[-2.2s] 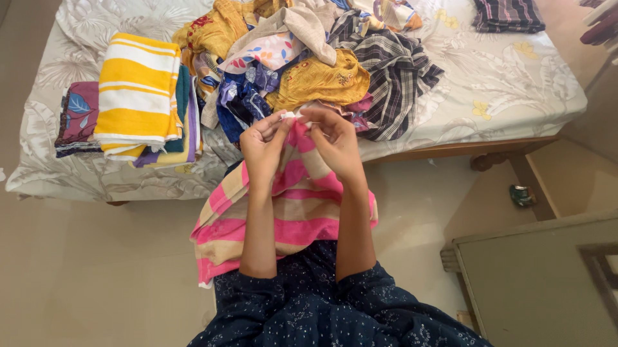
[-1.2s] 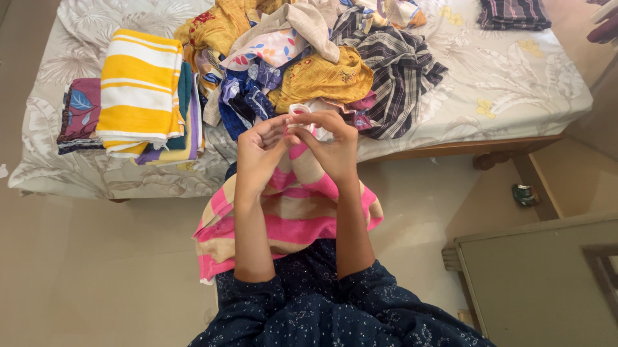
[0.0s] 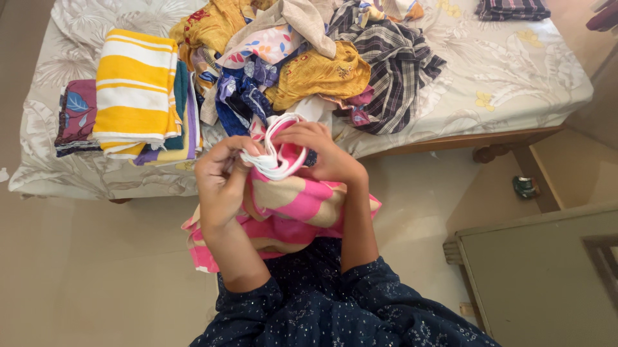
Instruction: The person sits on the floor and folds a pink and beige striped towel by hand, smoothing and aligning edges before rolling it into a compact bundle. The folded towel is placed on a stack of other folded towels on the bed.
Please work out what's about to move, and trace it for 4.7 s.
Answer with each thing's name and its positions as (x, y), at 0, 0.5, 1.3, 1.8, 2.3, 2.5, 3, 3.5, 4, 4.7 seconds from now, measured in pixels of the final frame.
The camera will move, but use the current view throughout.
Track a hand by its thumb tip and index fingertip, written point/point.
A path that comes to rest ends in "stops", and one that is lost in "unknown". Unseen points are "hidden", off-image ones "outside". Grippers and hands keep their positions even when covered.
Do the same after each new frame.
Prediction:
pink and beige striped towel: (288, 202) (283, 188) (292, 190) (288, 182) (293, 176) (296, 189) (304, 194) (326, 174) (334, 161) (327, 143)
left hand: (254, 153)/(255, 150) (182, 137)/(176, 134) (217, 133)/(208, 123) (196, 118)/(186, 110) (220, 119)/(206, 107) (274, 127)/(254, 97) (308, 131)/(286, 91) (310, 173)/(306, 140) (297, 194)/(296, 185) (226, 159)/(218, 146)
right hand: (294, 176)/(280, 146) (348, 131)/(349, 127) (386, 142)/(395, 134) (375, 126)/(381, 115) (371, 107)/(389, 87) (328, 125)/(348, 86) (317, 129)/(313, 106) (394, 69)/(389, 44) (426, 45)/(422, 20) (481, 71)/(495, 55)

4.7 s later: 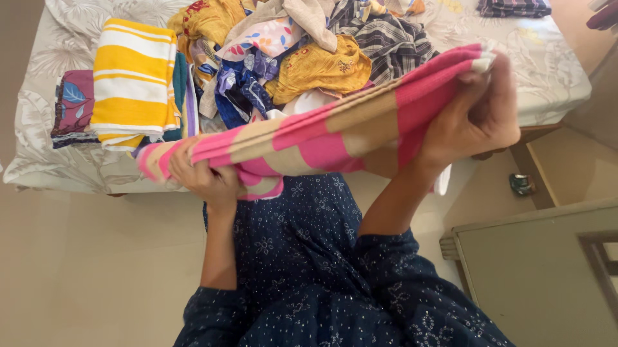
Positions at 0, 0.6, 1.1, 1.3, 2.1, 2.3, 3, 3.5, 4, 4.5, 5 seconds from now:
pink and beige striped towel: (323, 140) (339, 150) (371, 141) (371, 141) (392, 159) (384, 155) (369, 131) (387, 130) (355, 115) (354, 112) (363, 114)
left hand: (222, 155)/(214, 142) (289, 188)/(277, 174) (275, 191)/(271, 168) (248, 170)/(251, 158) (311, 230)/(304, 210) (343, 243)/(327, 209) (345, 212)/(327, 183) (265, 186)/(261, 176) (302, 205)/(292, 199) (292, 206)/(298, 192) (284, 199)/(276, 188)
right hand: (480, 69)/(495, 52) (450, 64)/(456, 39) (527, 25)/(555, 11) (536, 25)/(567, 14) (551, 24)/(578, 5) (542, 8)/outside (500, 3)/outside outside/(568, 32) (460, 13)/(484, 22) (460, 11)/(484, 17) outside/(526, 3)

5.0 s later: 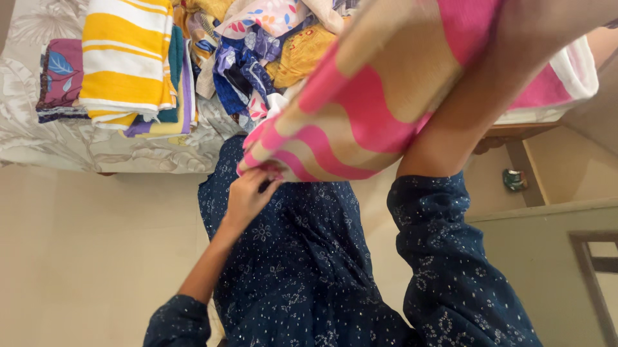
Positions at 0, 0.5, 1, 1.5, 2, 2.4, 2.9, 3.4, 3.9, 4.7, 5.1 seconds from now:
pink and beige striped towel: (372, 101) (411, 125) (419, 136) (406, 138) (334, 152) (307, 165) (326, 138) (346, 164) (350, 172) (356, 173) (356, 172)
left hand: (281, 187)/(274, 175) (295, 208)/(291, 192) (290, 206)/(295, 178) (241, 172)/(243, 164) (183, 170)/(163, 144) (198, 168)/(187, 165) (174, 126)/(164, 110) (190, 117)/(187, 108) (220, 145)/(216, 135) (227, 149)/(236, 141) (213, 149)/(222, 143)
right hand: outside outside/(570, 2) (599, 12)/(596, 12) (612, 29)/(607, 24) (514, 65)/(523, 61) (435, 84)/(438, 81) (497, 101)/(504, 97) (539, 148)/(547, 142) (492, 133)/(504, 128) (503, 134)/(517, 129) (512, 136)/(529, 132)

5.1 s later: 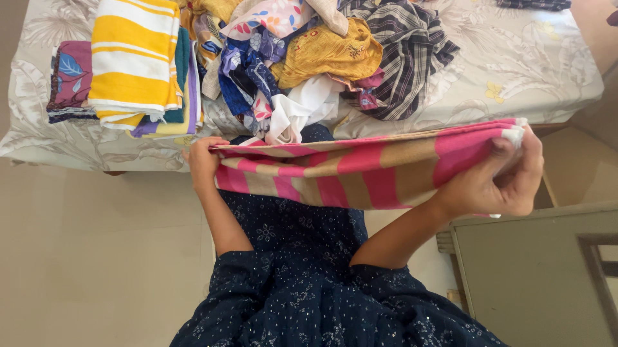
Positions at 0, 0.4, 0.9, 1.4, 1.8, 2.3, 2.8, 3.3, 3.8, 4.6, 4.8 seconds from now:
pink and beige striped towel: (357, 172) (366, 173) (370, 175) (380, 179) (366, 178) (366, 178) (370, 186) (357, 179) (330, 175) (334, 164) (334, 154)
left hand: (217, 150)/(226, 144) (217, 158)/(222, 142) (295, 198)/(315, 133) (384, 176)/(401, 122) (328, 158)/(351, 144) (280, 158)/(287, 152) (224, 160)/(227, 153) (172, 133)/(158, 127) (203, 146)/(184, 139) (208, 137)/(207, 132) (184, 127)/(181, 122)
right hand: (509, 135)/(527, 131) (515, 139)/(531, 134) (508, 134)/(527, 129) (478, 130)/(493, 121) (505, 146)/(519, 141) (524, 159)/(536, 153) (561, 189)/(583, 181) (584, 195)/(606, 192) (501, 114)/(514, 111) (502, 113)/(513, 111) (519, 123)/(538, 120)

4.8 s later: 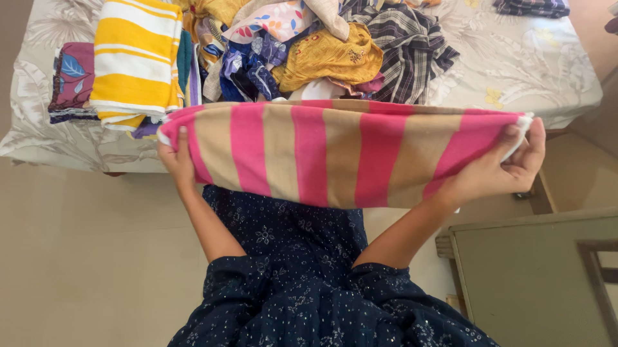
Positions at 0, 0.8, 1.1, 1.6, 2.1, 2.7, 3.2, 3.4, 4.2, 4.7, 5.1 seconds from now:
pink and beige striped towel: (333, 154) (292, 164) (287, 165) (292, 164) (294, 152) (300, 129) (298, 167) (293, 177) (288, 174) (282, 170) (294, 163)
left hand: (183, 128)/(180, 123) (186, 120)/(175, 117) (197, 131)/(181, 124) (206, 135)/(194, 122) (248, 102)/(239, 97) (263, 97)/(253, 95) (289, 105)/(284, 101) (289, 107)/(280, 111) (280, 100)/(280, 97) (290, 111)/(285, 97) (304, 133)/(307, 116)
right hand: (517, 124)/(536, 120) (403, 127)/(406, 130) (383, 149)/(388, 150) (385, 135)/(394, 138) (349, 115)/(353, 107) (346, 104)/(354, 84) (309, 129)/(317, 104) (297, 135)/(305, 109) (287, 138)/(298, 104) (293, 134)/(296, 106) (305, 136)/(315, 109)

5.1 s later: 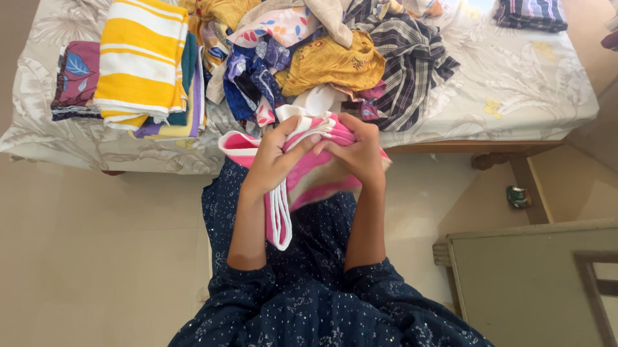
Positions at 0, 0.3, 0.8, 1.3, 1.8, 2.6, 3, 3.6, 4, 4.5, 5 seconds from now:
pink and beige striped towel: (304, 169) (325, 159) (336, 158) (345, 153) (341, 158) (341, 158) (343, 160) (331, 140) (320, 134) (280, 163) (305, 175)
left hand: (316, 140)/(319, 123) (315, 166)/(305, 124) (276, 160)/(279, 136) (264, 134)/(272, 114) (279, 159)/(286, 134) (273, 165)/(280, 146) (283, 175)/(290, 143) (267, 150)/(263, 127) (262, 120)/(256, 111) (293, 148)/(300, 130) (295, 137)/(285, 110)
right hand: (316, 143)/(327, 117) (351, 133)/(362, 115) (395, 130)/(408, 116) (422, 128)/(433, 126) (407, 143)/(423, 133) (407, 127)/(419, 119) (404, 141)/(419, 122) (431, 116)/(431, 112) (408, 110)/(408, 96) (332, 172)/(340, 114) (312, 157)/(313, 142)

